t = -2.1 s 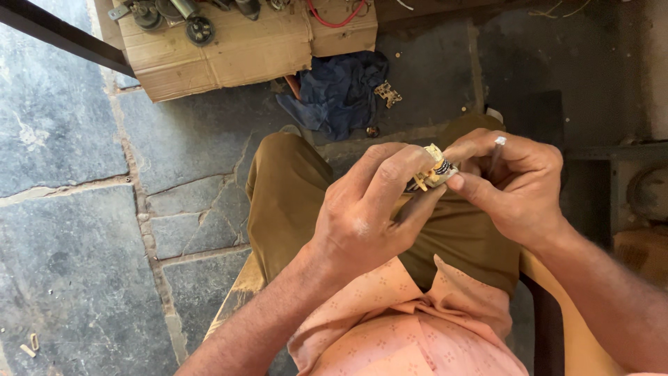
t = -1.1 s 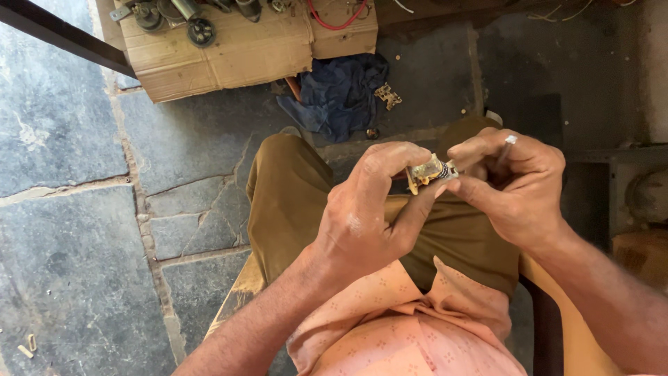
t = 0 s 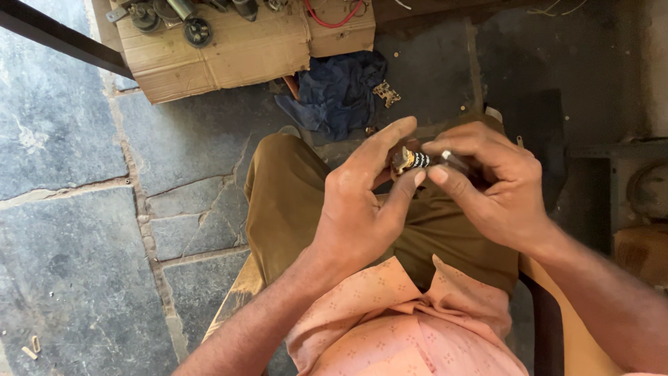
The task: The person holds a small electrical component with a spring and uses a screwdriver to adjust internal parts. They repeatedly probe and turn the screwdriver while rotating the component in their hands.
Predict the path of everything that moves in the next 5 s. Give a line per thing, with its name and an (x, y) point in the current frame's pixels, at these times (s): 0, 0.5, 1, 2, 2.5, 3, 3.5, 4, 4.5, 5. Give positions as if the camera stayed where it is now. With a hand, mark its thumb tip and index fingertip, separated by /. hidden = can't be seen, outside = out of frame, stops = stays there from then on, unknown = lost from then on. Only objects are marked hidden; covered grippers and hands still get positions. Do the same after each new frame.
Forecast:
small geared component with black dials: (412, 160) (426, 152) (425, 157) (434, 168) (433, 171) (436, 173) (438, 163) (438, 163) (443, 168) (430, 155)
thin metal screwdriver: (459, 165) (464, 162) (456, 158) (470, 159) (460, 157) (472, 161) (474, 151) (477, 156) (489, 155) (479, 151)
left hand: (419, 173)/(410, 117) (417, 170)/(424, 125) (412, 172)/(417, 131) (421, 182)/(426, 145) (419, 182)/(428, 143) (421, 184)/(429, 148) (419, 177)/(429, 141) (423, 183)/(431, 144) (426, 185)/(435, 147) (419, 174)/(420, 136)
right hand: (434, 172)/(432, 150) (441, 173)/(435, 147) (438, 170)/(425, 155) (439, 179)/(443, 172) (442, 169)/(428, 166) (446, 176)/(438, 177) (441, 175)/(440, 162) (441, 176)/(438, 161) (457, 176)/(448, 170) (440, 172)/(440, 153)

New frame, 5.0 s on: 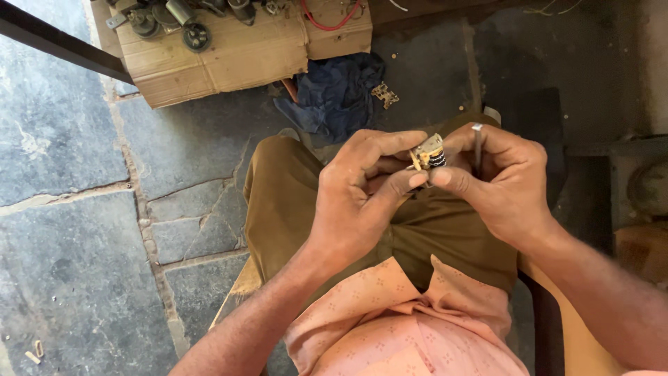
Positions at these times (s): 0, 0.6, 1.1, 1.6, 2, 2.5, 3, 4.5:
small geared component with black dials: (429, 157) (429, 159) (431, 163) (432, 169) (431, 171) (440, 179) (434, 169) (438, 168)
left hand: (418, 176)/(419, 138) (418, 175)/(418, 142) (420, 172)/(420, 140) (421, 179)/(423, 147) (420, 179)/(425, 149) (426, 186)/(434, 153) stops
right hand: (439, 174)/(440, 155) (445, 167)/(430, 163) (449, 162)/(439, 169) (440, 170)/(435, 163) (445, 169)/(430, 163) (460, 170)/(435, 170) (440, 175)/(444, 167) (445, 180)/(446, 169)

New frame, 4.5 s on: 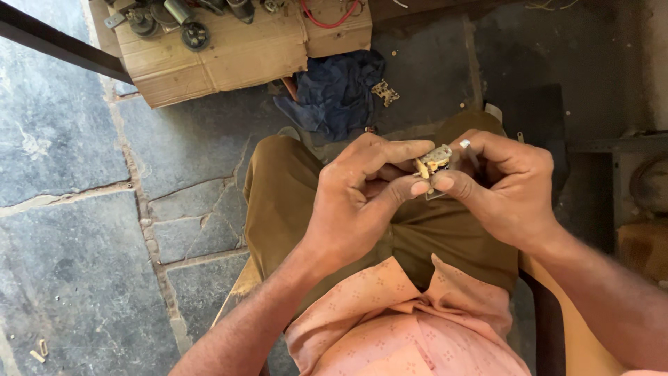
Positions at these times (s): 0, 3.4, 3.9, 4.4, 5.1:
small geared component with black dials: (434, 167) hidden hidden (414, 178) (406, 174)

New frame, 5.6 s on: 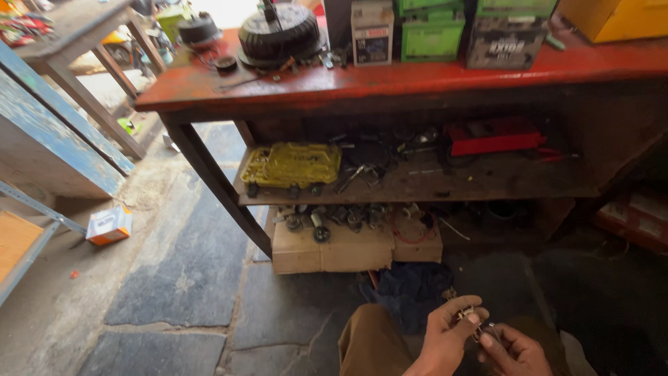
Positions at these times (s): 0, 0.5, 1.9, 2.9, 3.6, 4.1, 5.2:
small geared component with black dials: (471, 319) (466, 320) (464, 296) (468, 287) (440, 279) (433, 281) (434, 285)
thin metal screwdriver: (493, 332) (491, 340) (487, 311) (491, 299) (513, 300) (474, 310) (479, 298)
left hand: (477, 314)/(479, 301) (475, 318)/(458, 294) (469, 297)/(467, 274) (453, 280)/(460, 275) (419, 266)/(446, 267) (419, 266)/(440, 267) (419, 269)/(442, 275)
right hand: (483, 332)/(480, 335) (475, 339)/(472, 338) (472, 315)/(466, 313) (477, 305)/(471, 310) (492, 292)/(483, 287) (469, 323)/(469, 304) (473, 299)/(464, 291)

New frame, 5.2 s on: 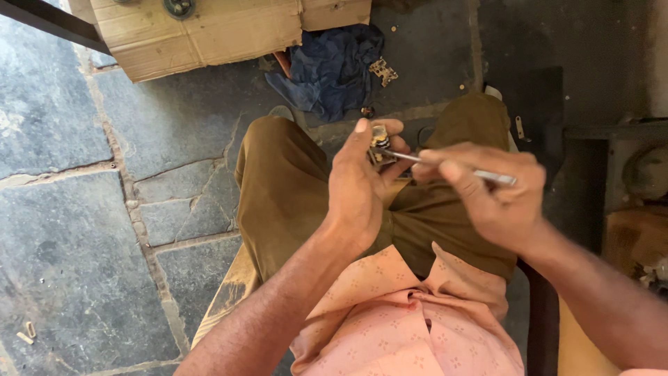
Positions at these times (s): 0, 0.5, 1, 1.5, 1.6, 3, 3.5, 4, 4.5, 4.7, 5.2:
small geared component with black dials: (379, 146) (379, 142) (384, 138) (384, 142) (386, 142) (399, 157) (401, 157) (401, 149) (405, 151) (404, 153) (391, 143)
thin metal screwdriver: (451, 167) (437, 193) (396, 174) (445, 180) (448, 178) (445, 200) (472, 175) (470, 176) (468, 190) (470, 172) (451, 181)
left hand: (357, 123)/(391, 128) (356, 120)/(388, 121) (359, 121)/(392, 118) (363, 121)/(398, 123) (365, 122)/(399, 124) (388, 136)/(410, 140) (390, 134)/(418, 139) (386, 129)/(413, 133) (391, 133)/(417, 136) (393, 131)/(420, 136) (378, 123)/(404, 123)
right hand: (440, 171)/(427, 158) (422, 191)/(426, 178) (410, 201)/(406, 184) (434, 176)/(427, 163) (439, 171)/(429, 161) (431, 191)/(422, 177) (465, 165)/(440, 161) (457, 168)/(433, 160) (452, 180)/(427, 168) (462, 163)/(432, 158) (441, 173)/(421, 160)

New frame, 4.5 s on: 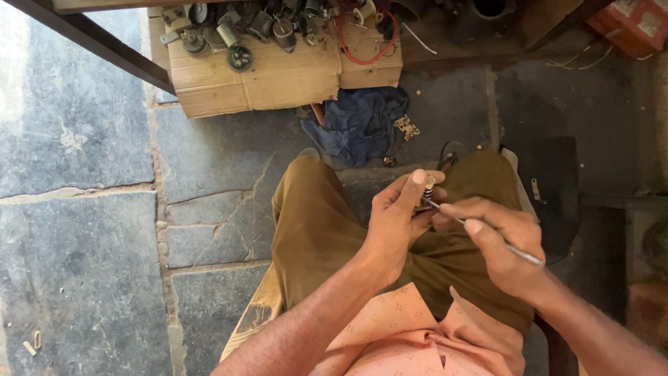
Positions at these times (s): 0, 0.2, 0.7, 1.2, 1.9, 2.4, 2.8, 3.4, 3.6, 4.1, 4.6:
small geared component with black dials: (427, 193) (426, 195) (415, 185) (416, 185) (419, 191) (422, 193) (411, 199) (410, 206) (404, 201) (414, 209) (414, 209)
thin metal screwdriver: (485, 233) (487, 216) (469, 223) (429, 217) (479, 215) (489, 207) (467, 234) (464, 243) (464, 247) stops
left hand: (416, 176)/(438, 181) (417, 175)/(441, 181) (404, 167)/(426, 168) (405, 169)/(424, 169) (407, 170)/(431, 174) (403, 170)/(433, 173) (403, 174)/(425, 178) (406, 177)/(429, 189) (399, 175)/(424, 183) (407, 180)/(434, 188) (405, 182)/(433, 191)
right hand: (471, 223)/(447, 210) (479, 208)/(450, 201) (460, 215)/(441, 202) (438, 237)/(430, 216) (465, 201)/(442, 203) (472, 200)/(460, 183) (449, 226)/(446, 205) (444, 226)/(452, 212) (442, 230)/(448, 212) (439, 237)/(442, 220) (437, 234)/(441, 226)

